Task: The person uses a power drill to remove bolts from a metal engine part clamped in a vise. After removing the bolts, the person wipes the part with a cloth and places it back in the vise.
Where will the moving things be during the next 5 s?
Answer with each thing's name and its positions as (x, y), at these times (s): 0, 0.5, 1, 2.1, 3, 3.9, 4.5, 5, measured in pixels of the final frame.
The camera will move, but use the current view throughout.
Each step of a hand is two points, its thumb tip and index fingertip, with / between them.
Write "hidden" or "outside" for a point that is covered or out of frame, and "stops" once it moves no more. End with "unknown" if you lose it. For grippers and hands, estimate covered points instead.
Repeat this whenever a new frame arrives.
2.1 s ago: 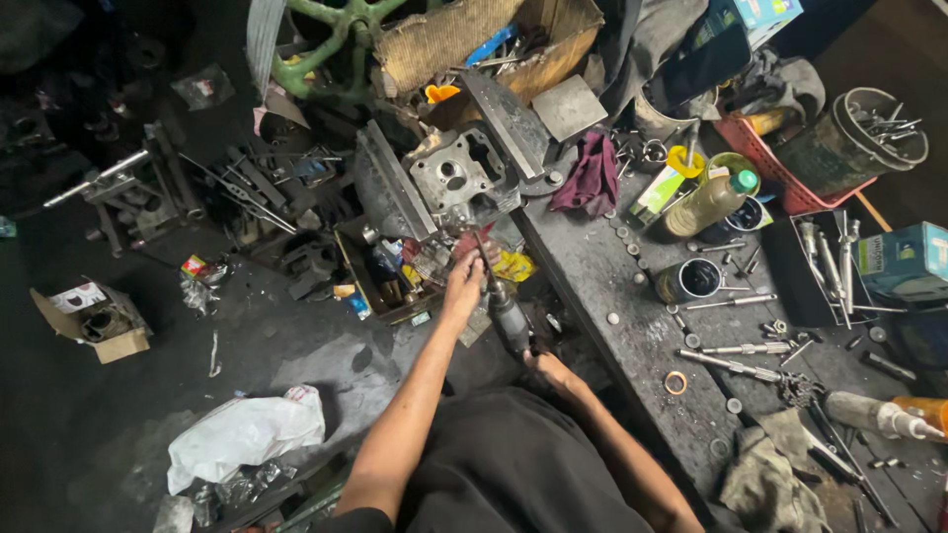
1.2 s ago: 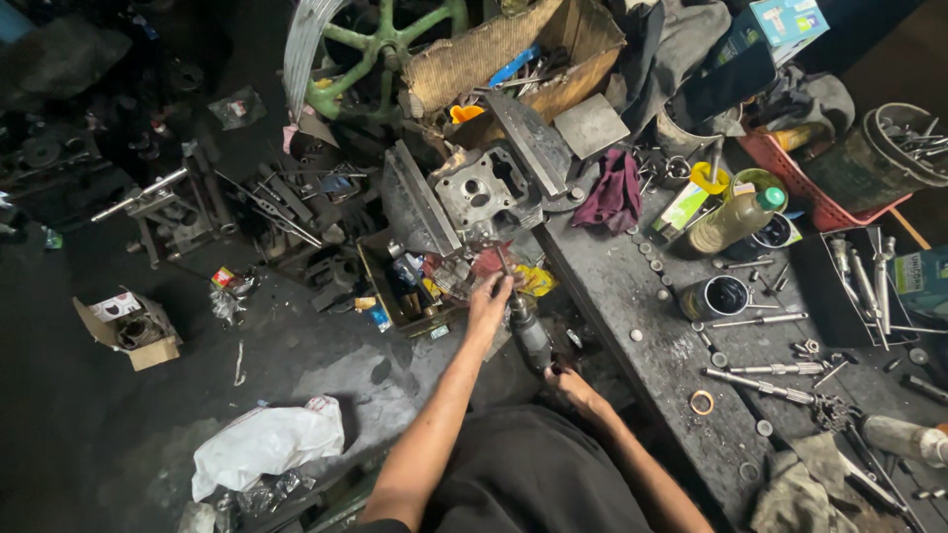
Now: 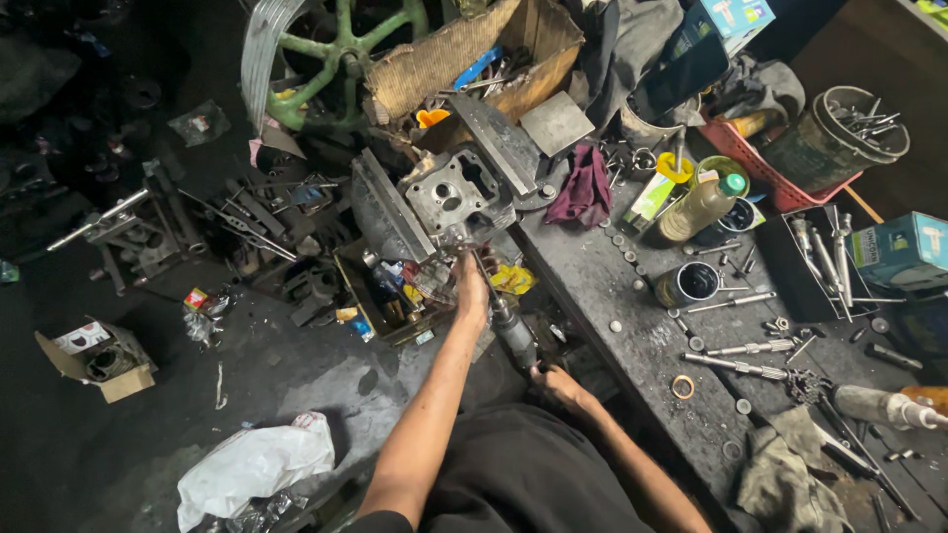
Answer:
grey power drill: (514, 335) (501, 339) (476, 340) (458, 352) (458, 351) (459, 352) (453, 354) (450, 356)
left hand: (467, 244)/(484, 244) (459, 258)/(475, 254) (437, 267)/(436, 259) (438, 284)/(438, 275) (435, 279)/(440, 274) (435, 283)/(441, 286) (426, 286)/(437, 287) (424, 283)/(429, 283)
right hand: (523, 366)/(529, 373) (508, 367)/(508, 366) (481, 365)/(481, 367) (463, 382)/(460, 374) (464, 382)/(460, 375) (464, 384)/(460, 377) (459, 383)/(457, 379) (454, 385)/(452, 380)

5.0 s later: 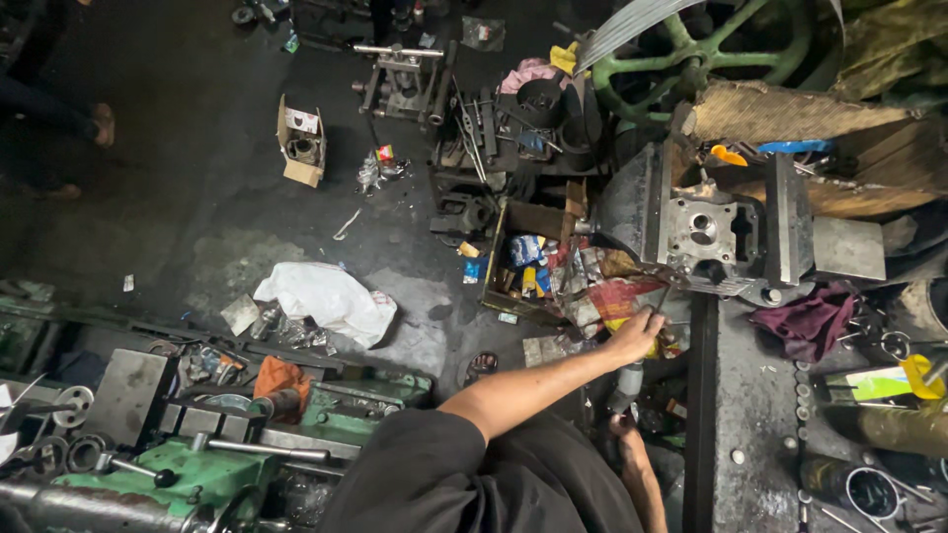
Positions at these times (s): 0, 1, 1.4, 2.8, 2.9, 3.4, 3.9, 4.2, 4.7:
grey power drill: (628, 383) (664, 392) (665, 390) stops
left hand: (668, 311)/(663, 313) (706, 322)/(709, 318) (708, 323)/(703, 323) (700, 311)/(700, 308) (701, 312)/(700, 311) (700, 314)/(698, 314) (700, 314)/(698, 314) (697, 311)/(695, 310) (701, 318)/(705, 314)
right hand: (608, 408)/(604, 402) (641, 417)/(636, 423) (644, 418)/(637, 421) (641, 407)/(633, 417) stops

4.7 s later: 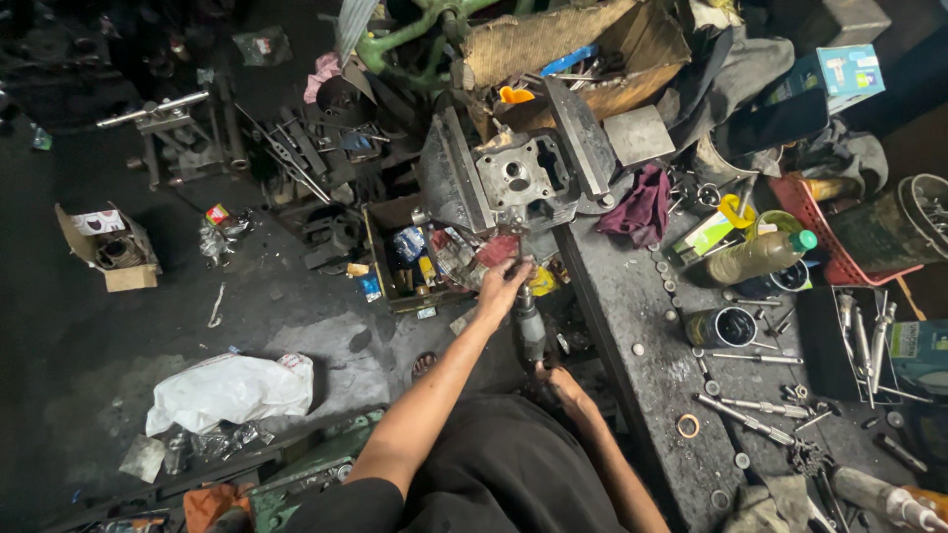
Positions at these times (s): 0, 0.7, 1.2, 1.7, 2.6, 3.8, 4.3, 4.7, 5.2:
left hand: (531, 261)/(535, 255) (534, 257)/(538, 253) (533, 254)/(536, 259) (529, 253)/(531, 256) (528, 253)/(527, 249) (525, 254)/(521, 246) (524, 249)/(521, 241) (522, 248)/(515, 238) (516, 245)/(513, 236)

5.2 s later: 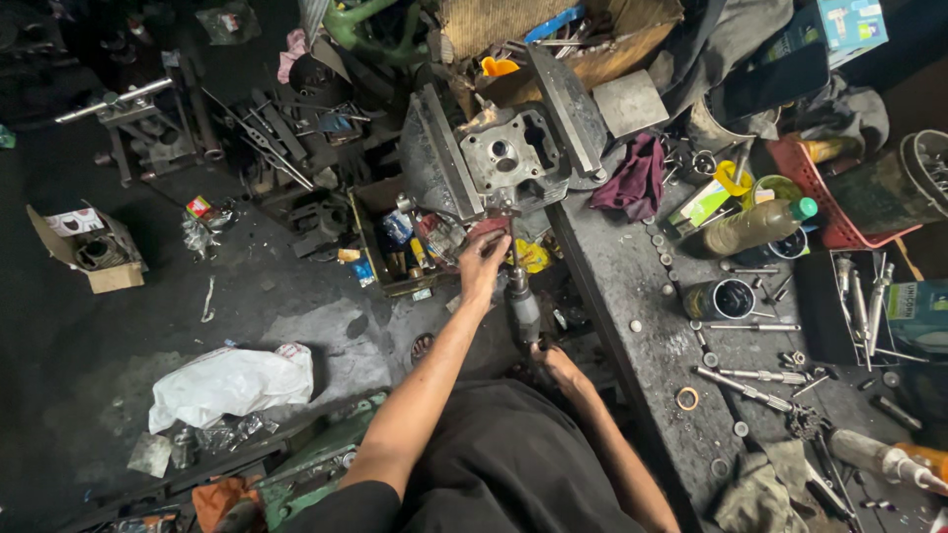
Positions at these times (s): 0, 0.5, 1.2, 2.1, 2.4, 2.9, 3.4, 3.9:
left hand: (509, 235)/(505, 225) (516, 235)/(506, 222) (517, 235)/(510, 220) (526, 238)/(522, 228) (530, 241)/(526, 232) (529, 245)/(530, 243) (520, 240)/(538, 235) (517, 243)/(536, 244)

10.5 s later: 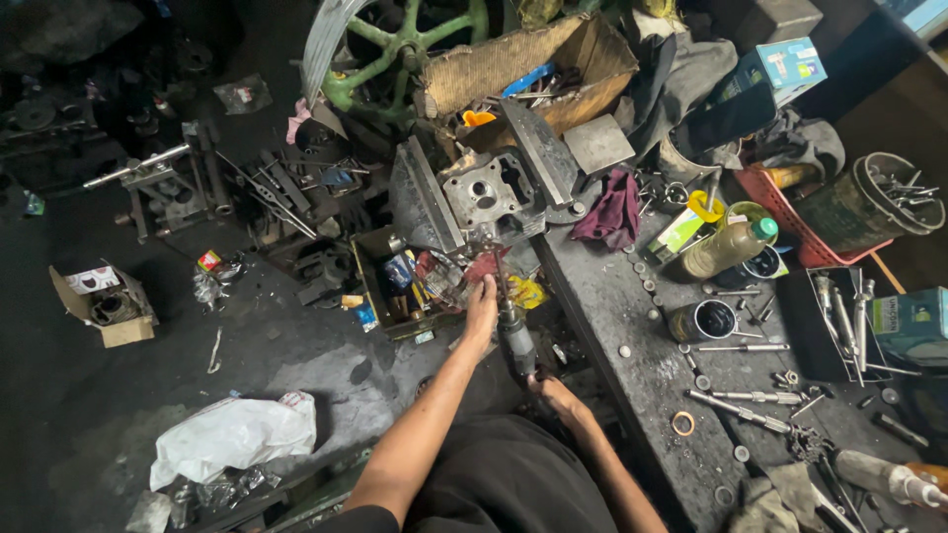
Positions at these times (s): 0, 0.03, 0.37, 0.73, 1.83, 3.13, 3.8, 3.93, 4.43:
left hand: (490, 271)/(509, 278) (489, 271)/(509, 278) (493, 272)/(511, 280) (494, 273)/(511, 274) (494, 269)/(512, 271) (527, 333)/(519, 320) (521, 326)/(509, 317) stops
right hand: (522, 376)/(519, 374) (521, 376)/(519, 374) (523, 378)/(518, 375) (521, 375)/(518, 376) (522, 371)/(521, 382) (529, 355)/(514, 373) (517, 358)/(507, 379) stops

